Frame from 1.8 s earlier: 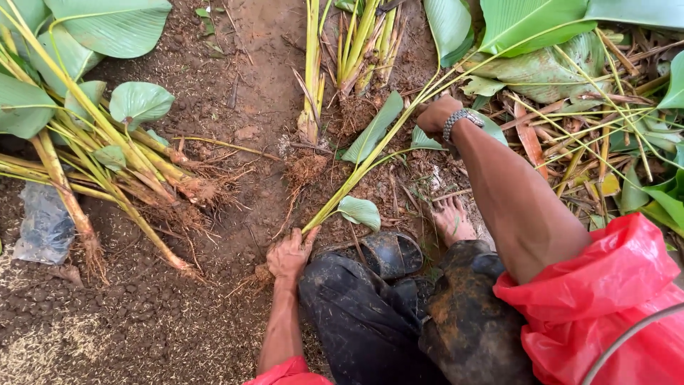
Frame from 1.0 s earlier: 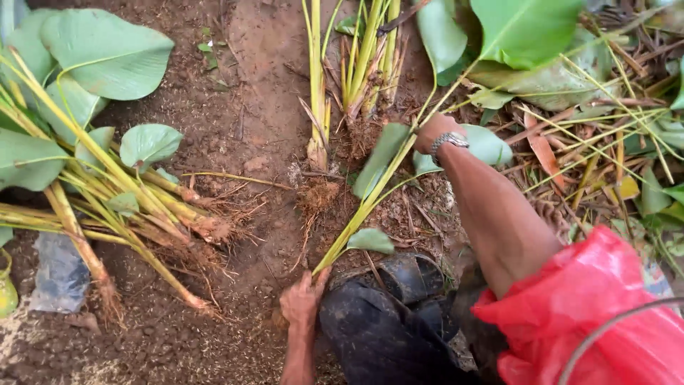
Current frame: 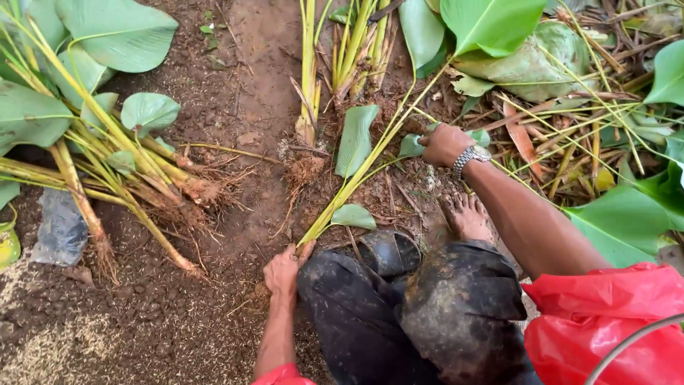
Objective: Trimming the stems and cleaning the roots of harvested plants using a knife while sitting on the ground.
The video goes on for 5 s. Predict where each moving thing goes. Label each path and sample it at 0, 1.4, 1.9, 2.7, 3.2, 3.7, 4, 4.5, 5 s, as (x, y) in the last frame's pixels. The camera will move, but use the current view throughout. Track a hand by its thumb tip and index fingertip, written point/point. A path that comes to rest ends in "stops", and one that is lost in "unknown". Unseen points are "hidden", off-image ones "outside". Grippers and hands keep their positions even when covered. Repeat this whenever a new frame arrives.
slender leafy plant with roots: (361, 173) (304, 126) (309, 136) (156, 119) (79, 116) stops
thick-stemmed plant with muddy roots: (308, 73) (308, 73) (308, 73) (308, 73) (308, 73) (315, 51) (318, 51) (348, 42) (373, 164)
knife with wooden handle: (419, 126) (536, 102) (477, 152) (487, 132) (503, 136) (492, 159) (587, 109) outside (492, 116)
left hand: (310, 248)/(298, 256) (269, 243)/(263, 243) (333, 221)/(329, 199) (212, 156)/(190, 148) (293, 142)/(278, 136) (320, 138)/(303, 129) (324, 128)/(294, 132) (343, 163)/(326, 158) (327, 259)/(308, 245)
right hand: (412, 149)/(432, 151) (520, 136)/(528, 123) (475, 190)/(479, 178) (484, 167)/(492, 154) (498, 166)/(520, 164) (497, 185)/(508, 180) (580, 143)/(593, 152) (539, 188)/(534, 172) (491, 160)/(508, 114)

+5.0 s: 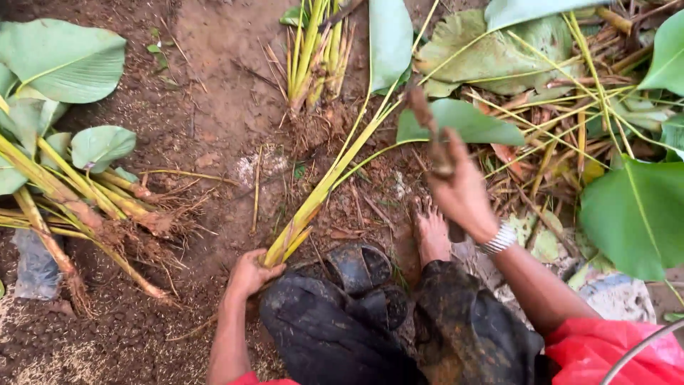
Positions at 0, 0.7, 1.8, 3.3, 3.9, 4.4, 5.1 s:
thick-stemmed plant with muddy roots: (333, 176) (334, 183) (337, 175) (296, 117) (203, 59) (231, 79) (284, 95)
knife with wooden handle: (431, 134) (352, 162) (366, 131) (473, 120) (489, 180) (464, 188) (407, 174)
left hand: (291, 279)/(274, 263) (295, 271)/(282, 259) (293, 270)/(282, 262) (284, 228)/(272, 219) (334, 175)/(324, 172) (331, 181)/(316, 168) (348, 167)/(335, 166)
right hand: (431, 182)/(448, 130) (380, 184)/(380, 145) (381, 135)/(385, 129) (452, 138)/(481, 108) (460, 179)/(490, 145) (447, 191)/(467, 158) (422, 201)/(429, 171)

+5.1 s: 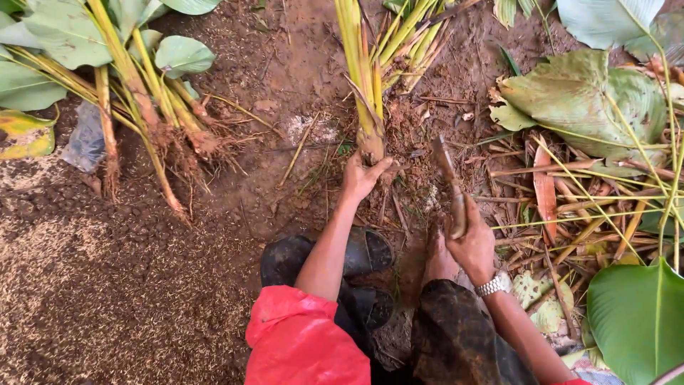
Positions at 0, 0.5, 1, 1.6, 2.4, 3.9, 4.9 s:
thick-stemmed plant with muddy roots: (361, 75) (387, 107) (363, 113) (366, 119) (361, 132) (348, 143) (371, 130)
knife with wooden handle: (452, 187) (441, 165) (441, 165) (443, 185) (409, 218) (390, 209) (400, 201)
left hand: (392, 164)/(380, 159) (393, 209)/(386, 196) (389, 187)/(379, 185) (378, 176)/(368, 181) (389, 189)/(361, 186) (363, 209)/(360, 190) (367, 196)/(363, 188)
right hand: (448, 223)/(467, 197) (391, 181)/(408, 156) (467, 180)/(459, 179) (430, 228)/(452, 204) (428, 270)/(437, 251) (429, 262)/(430, 241) (420, 235)/(418, 216)

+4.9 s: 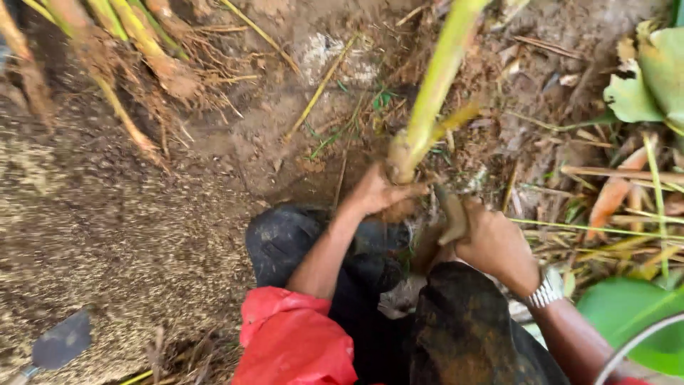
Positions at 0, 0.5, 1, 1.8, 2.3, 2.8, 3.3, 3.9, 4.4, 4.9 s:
thick-stemmed plant with muddy roots: (433, 91) (423, 84) (421, 83) (417, 85) (437, 92) (449, 103) (502, 101) (545, 106) (500, 78) (491, 99)
knife with wooden handle: (449, 209) (449, 212) (449, 214) (458, 203) (561, 170) stops
long yellow-brown stalk piece: hidden hidden hidden (438, 58) (452, 80) (498, 118) (494, 133) (485, 165) (510, 171) (490, 198)
short yellow stalk piece: (452, 123) (450, 99) (447, 96) (443, 102) (466, 101) (489, 169) (501, 158) (517, 178) (530, 175) (502, 171)
left hand: (406, 186)/(402, 169) (412, 172)/(404, 165) (398, 148)/(401, 166) (414, 182)/(398, 152) (414, 175)/(408, 166) (409, 179)/(404, 174) (446, 189)/(440, 173) (442, 195)/(430, 172) (448, 188)/(436, 178) (440, 195)/(431, 190)
right hand: (461, 251)/(461, 220) (476, 273)/(475, 240) (478, 271)/(477, 245) (487, 270)/(486, 243) (451, 133)/(439, 129) (474, 137)/(448, 147) (480, 148)/(458, 166) (493, 163)/(477, 177) (514, 157)/(488, 167) (511, 161)/(495, 159)

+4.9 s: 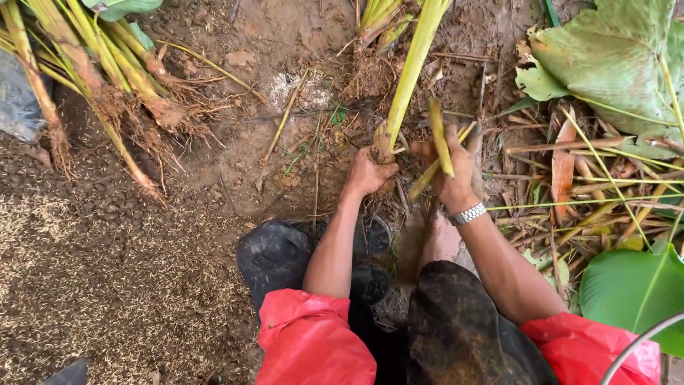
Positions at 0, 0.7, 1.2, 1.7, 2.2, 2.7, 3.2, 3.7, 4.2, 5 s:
thick-stemmed plant with muddy roots: (409, 77) (392, 65) (434, 81) (425, 97) (423, 97) (425, 97) (424, 93) (426, 90) (490, 74) (548, 69)
long yellow-brown stalk piece: (438, 166) (543, 229) outside stops
short yellow stalk piece: (440, 139) (387, 151) (403, 126) (402, 139) (400, 138) (403, 140) (385, 137) (389, 135) (421, 122) (421, 122)
left hand: (396, 172)/(387, 170) (398, 153)/(388, 139) (433, 176)/(430, 156) (420, 196)/(417, 164) (415, 184)/(400, 170) (407, 182)/(402, 172) (402, 188)/(392, 166) (413, 187)/(401, 171) (396, 192)/(390, 178) (465, 173)/(461, 166)
right hand: (445, 129)/(432, 131) (559, 181)/(561, 187) (417, 194)/(441, 160) (426, 194)/(432, 167) (433, 185)/(433, 173) (429, 193)/(436, 167) (451, 142)/(449, 132) (403, 143)/(416, 131) (456, 120)/(460, 113) (477, 105)/(497, 105)

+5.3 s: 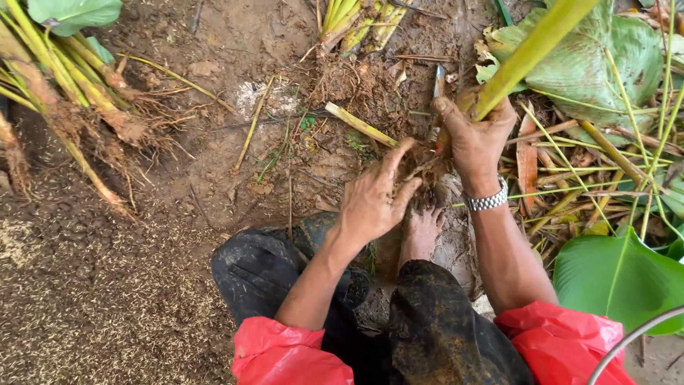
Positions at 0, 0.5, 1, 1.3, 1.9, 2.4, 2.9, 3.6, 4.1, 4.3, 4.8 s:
thick-stemmed plant with muddy roots: (513, 73) (548, 92) (573, 124) (571, 133) (563, 114) (570, 126) (622, 106) (622, 119) (615, 114) (594, 121) (590, 77)
left hand: (415, 182)/(412, 152) (421, 199)/(411, 180) (444, 176)/(420, 140) (428, 177)/(413, 161) (423, 164)/(411, 140) (423, 183)/(412, 176) (405, 152)/(424, 156) (419, 189)/(422, 176) (456, 177)/(464, 154) (458, 180)/(461, 157) (430, 170)/(430, 137)
right hand: (439, 100)/(459, 102) (454, 106)/(470, 107) (468, 129)/(513, 119) (468, 134)/(514, 131) (465, 126)/(490, 123) (488, 142)/(513, 140) (590, 126)/(595, 115) (613, 142)/(581, 132) (569, 145)/(562, 134) (553, 146)/(561, 140) (580, 65)/(547, 79)

